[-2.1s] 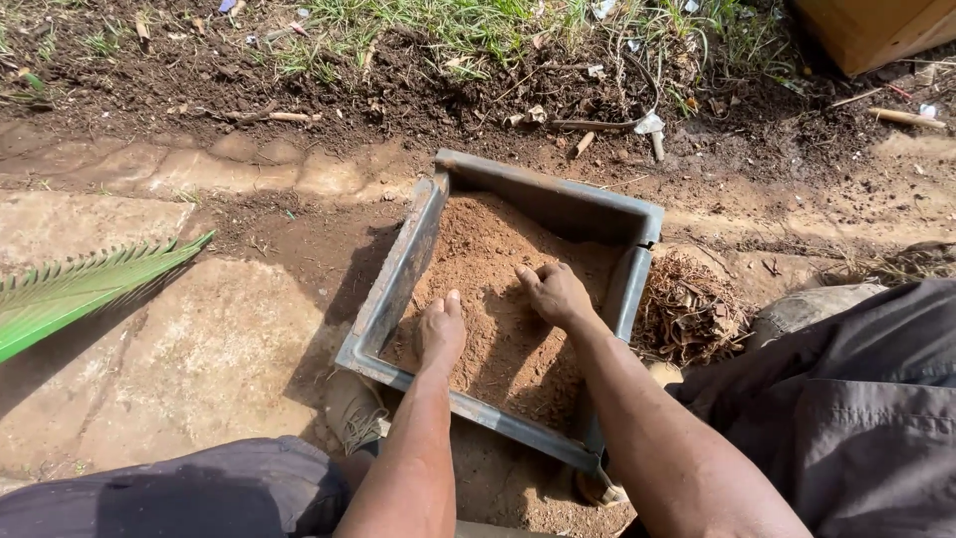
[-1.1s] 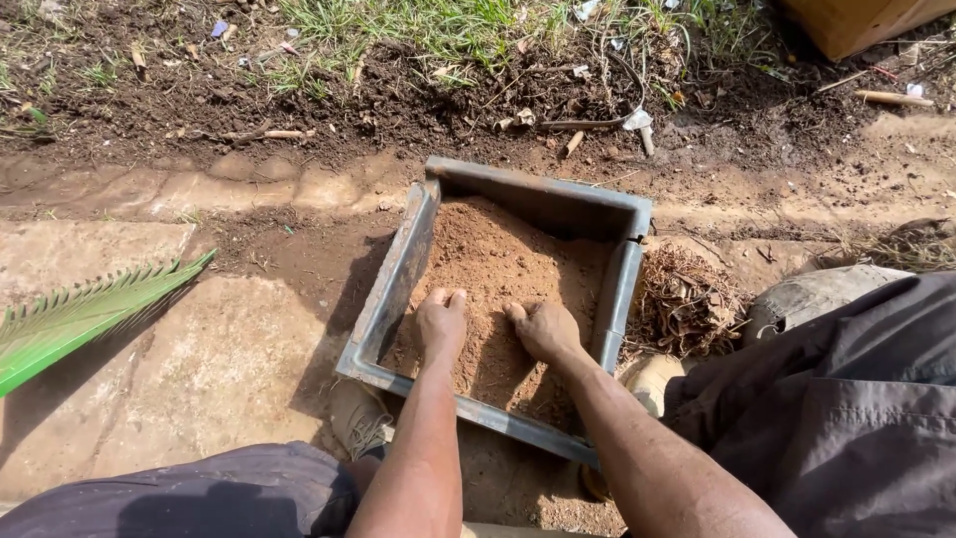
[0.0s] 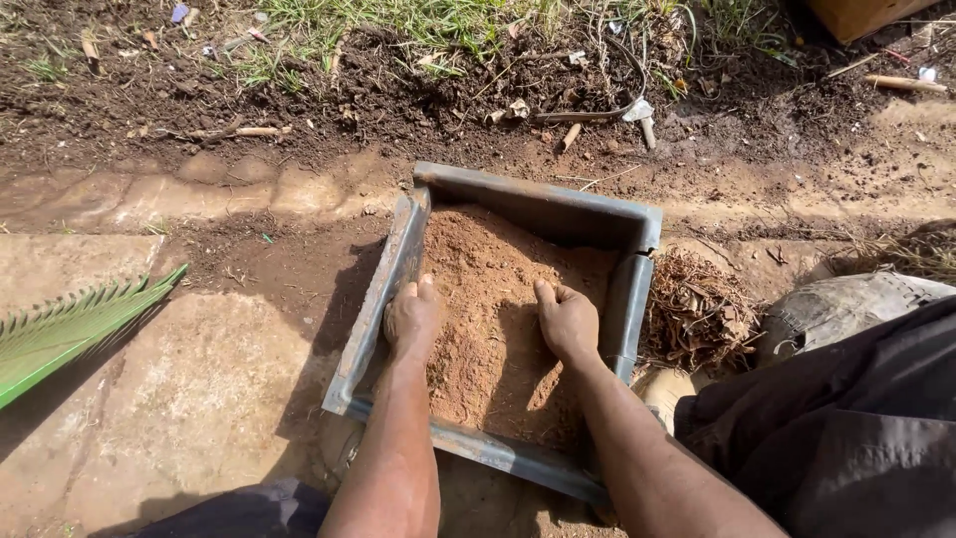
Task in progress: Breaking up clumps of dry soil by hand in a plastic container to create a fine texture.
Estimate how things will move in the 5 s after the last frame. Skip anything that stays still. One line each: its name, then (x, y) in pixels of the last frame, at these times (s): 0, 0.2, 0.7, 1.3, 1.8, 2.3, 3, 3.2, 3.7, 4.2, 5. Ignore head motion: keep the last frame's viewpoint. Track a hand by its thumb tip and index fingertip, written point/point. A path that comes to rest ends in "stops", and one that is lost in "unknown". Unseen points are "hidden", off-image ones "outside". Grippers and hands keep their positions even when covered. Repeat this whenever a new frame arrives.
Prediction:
left hand: (422, 287)/(426, 298) (430, 290)/(425, 304) (429, 327)/(432, 337) (468, 344)/(459, 336) (440, 307)/(433, 276) (431, 259)/(418, 269) (424, 297)/(416, 306) (428, 289)/(431, 312) (426, 265)/(424, 270) (435, 284)/(439, 285) (456, 339)/(452, 341)
right hand: (536, 286)/(540, 318) (536, 292)/(548, 314) (525, 363)/(534, 369) (503, 338)/(509, 337) (506, 326)/(511, 320) (501, 323)/(511, 319) (507, 267)/(508, 269) (514, 251)/(517, 267) (485, 276)/(487, 275) (494, 292)/(489, 295) (565, 266)/(568, 270)

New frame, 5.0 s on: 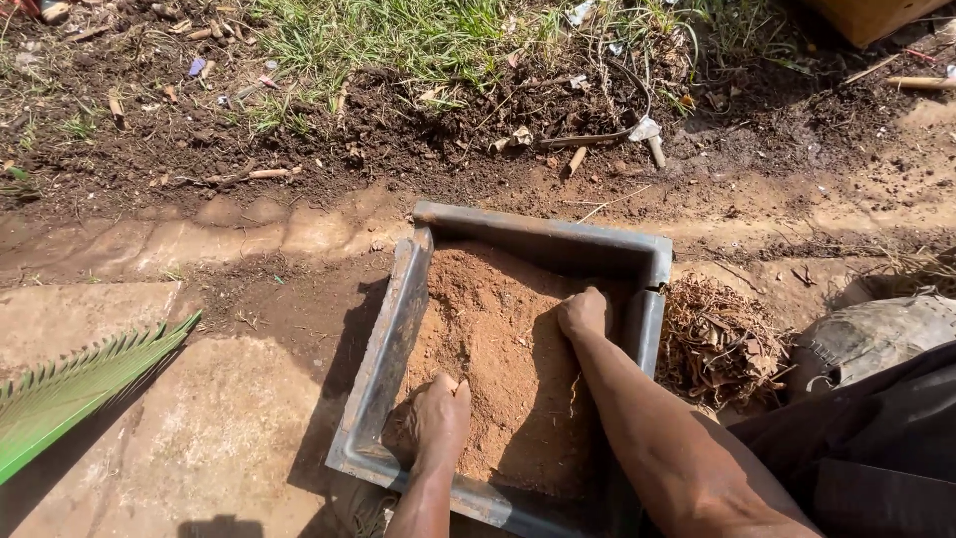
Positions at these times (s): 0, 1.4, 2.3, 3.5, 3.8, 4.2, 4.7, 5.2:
left hand: (462, 389)/(458, 391) (472, 386)/(472, 400) (483, 425)/(463, 389) (460, 447)/(424, 394) (452, 398)/(446, 404) (466, 407)/(456, 410) (460, 395)/(459, 381) (440, 388)/(434, 350)
right hand: (572, 301)/(575, 305) (548, 279)/(554, 293) (518, 391)/(528, 361) (526, 416)/(516, 405) (543, 390)/(545, 389) (504, 421)/(503, 404) (470, 362)/(468, 353) (512, 348)/(522, 362)

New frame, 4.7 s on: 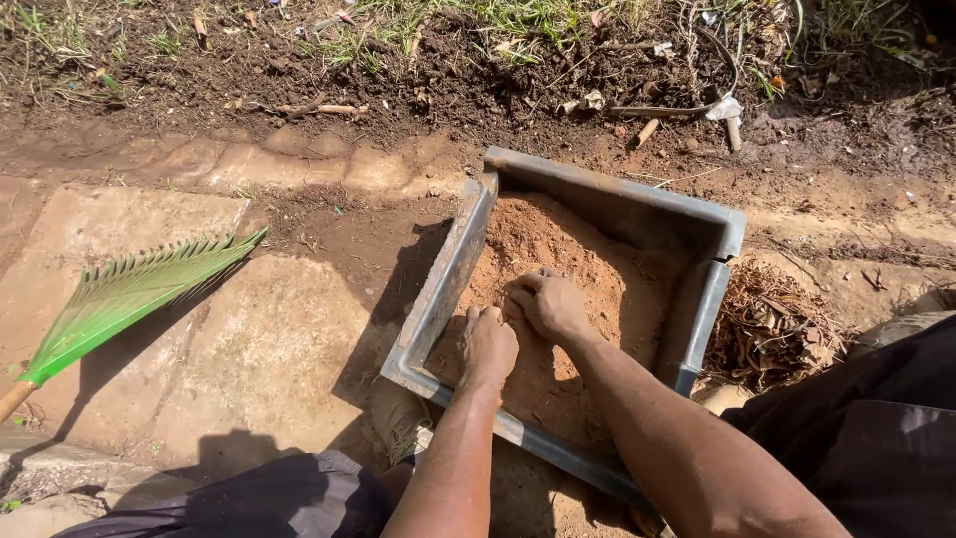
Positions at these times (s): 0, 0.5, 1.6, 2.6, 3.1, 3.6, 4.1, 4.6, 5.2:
left hand: (502, 327)/(500, 316) (482, 319)/(481, 284) (460, 354)/(449, 354) (462, 312)/(470, 308) (485, 324)/(481, 310) (460, 306)/(460, 287) (473, 296)/(473, 280) (479, 280)/(484, 285) (502, 261)/(506, 281)
right hand: (516, 297)/(515, 289) (558, 290)/(564, 307) (551, 335)/(561, 329) (538, 321)/(538, 323) (570, 342)/(577, 333) (571, 287)/(565, 284) (523, 308)/(517, 295) (541, 265)/(542, 290) (550, 294)/(557, 298)

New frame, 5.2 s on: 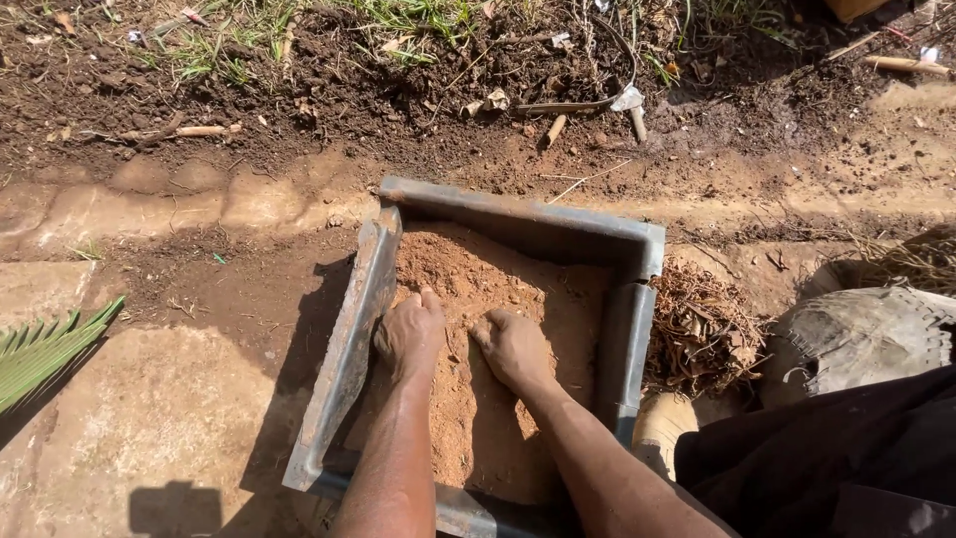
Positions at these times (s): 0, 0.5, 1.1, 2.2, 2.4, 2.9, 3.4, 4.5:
dry reddish-brown soil: (485, 351) (484, 350) (481, 349) (472, 352) (473, 361) (480, 365) (469, 365) (466, 335)
left hand: (421, 297)/(428, 317) (438, 305)/(446, 305) (443, 328)/(451, 330) (422, 318)/(439, 341) (432, 322)/(441, 333) (434, 352)/(437, 339) (471, 386)/(452, 354) (407, 367)/(402, 368)
right hand: (476, 332)/(486, 333) (518, 313)/(522, 300) (538, 288)/(566, 278) (488, 300)/(491, 321) (460, 319)/(469, 351) (445, 343)/(450, 368) (533, 262)/(496, 265) (482, 380)/(497, 377)

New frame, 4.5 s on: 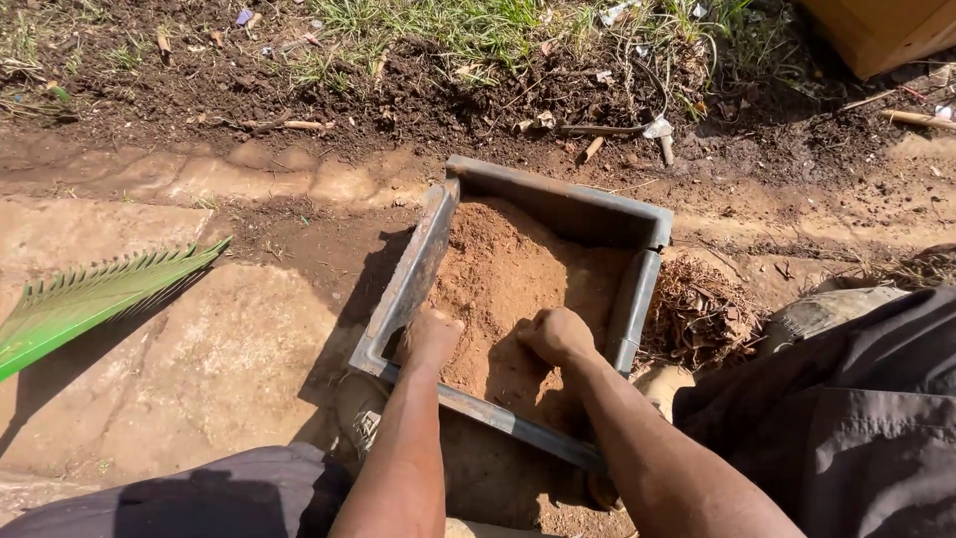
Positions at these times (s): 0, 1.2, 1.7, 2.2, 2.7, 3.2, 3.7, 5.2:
left hand: (457, 327)/(450, 331) (476, 302)/(471, 314) (466, 313)/(462, 320) (485, 351)/(447, 347) (456, 315)/(455, 326) (473, 335)/(456, 313) (477, 336)/(454, 321) (465, 277)/(461, 296)
right hand: (522, 336)/(534, 339) (539, 293)/(538, 318) (510, 397)/(530, 408) (522, 334)/(552, 370) (537, 316)/(549, 331) (510, 335)/(523, 329) (534, 325)/(567, 329) (564, 289)/(543, 300)

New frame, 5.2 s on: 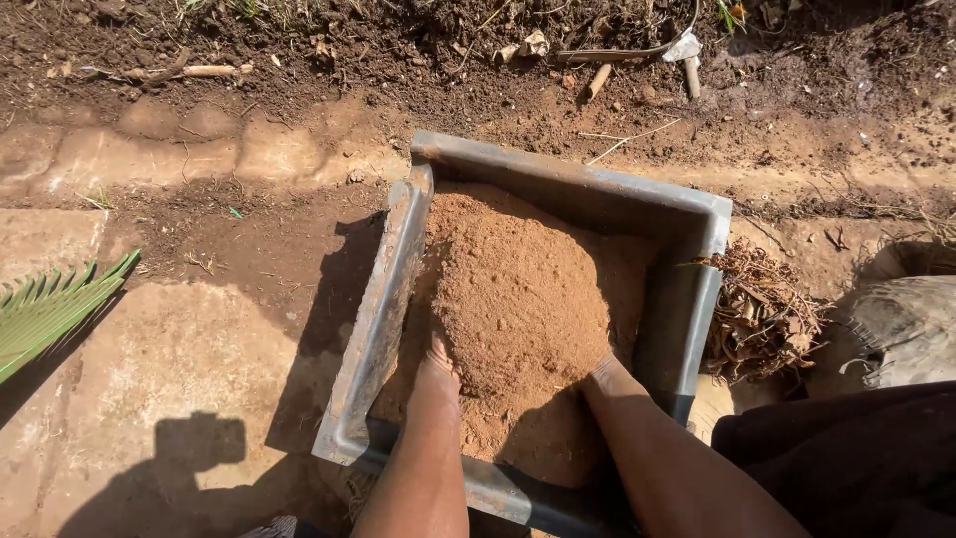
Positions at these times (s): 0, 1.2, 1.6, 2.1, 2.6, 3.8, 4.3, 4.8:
dry reddish-brown soil: (520, 314) (520, 327) (520, 315) (515, 336) (514, 336) (520, 338) (515, 332) (519, 327)
left hand: (456, 289)/(452, 303) (469, 338)/(455, 323) (466, 343)/(462, 335) (460, 350)/(462, 364) (465, 364)/(467, 358) (463, 351)/(464, 347) (470, 353)/(471, 347) (460, 352)/(454, 334)
right hand: (576, 284)/(548, 291) (541, 331)/(541, 322) (520, 330)/(516, 327) (582, 279)/(594, 260) (589, 264)/(582, 263) (538, 303)/(515, 295) (512, 297)/(496, 311) (558, 308)/(557, 304)

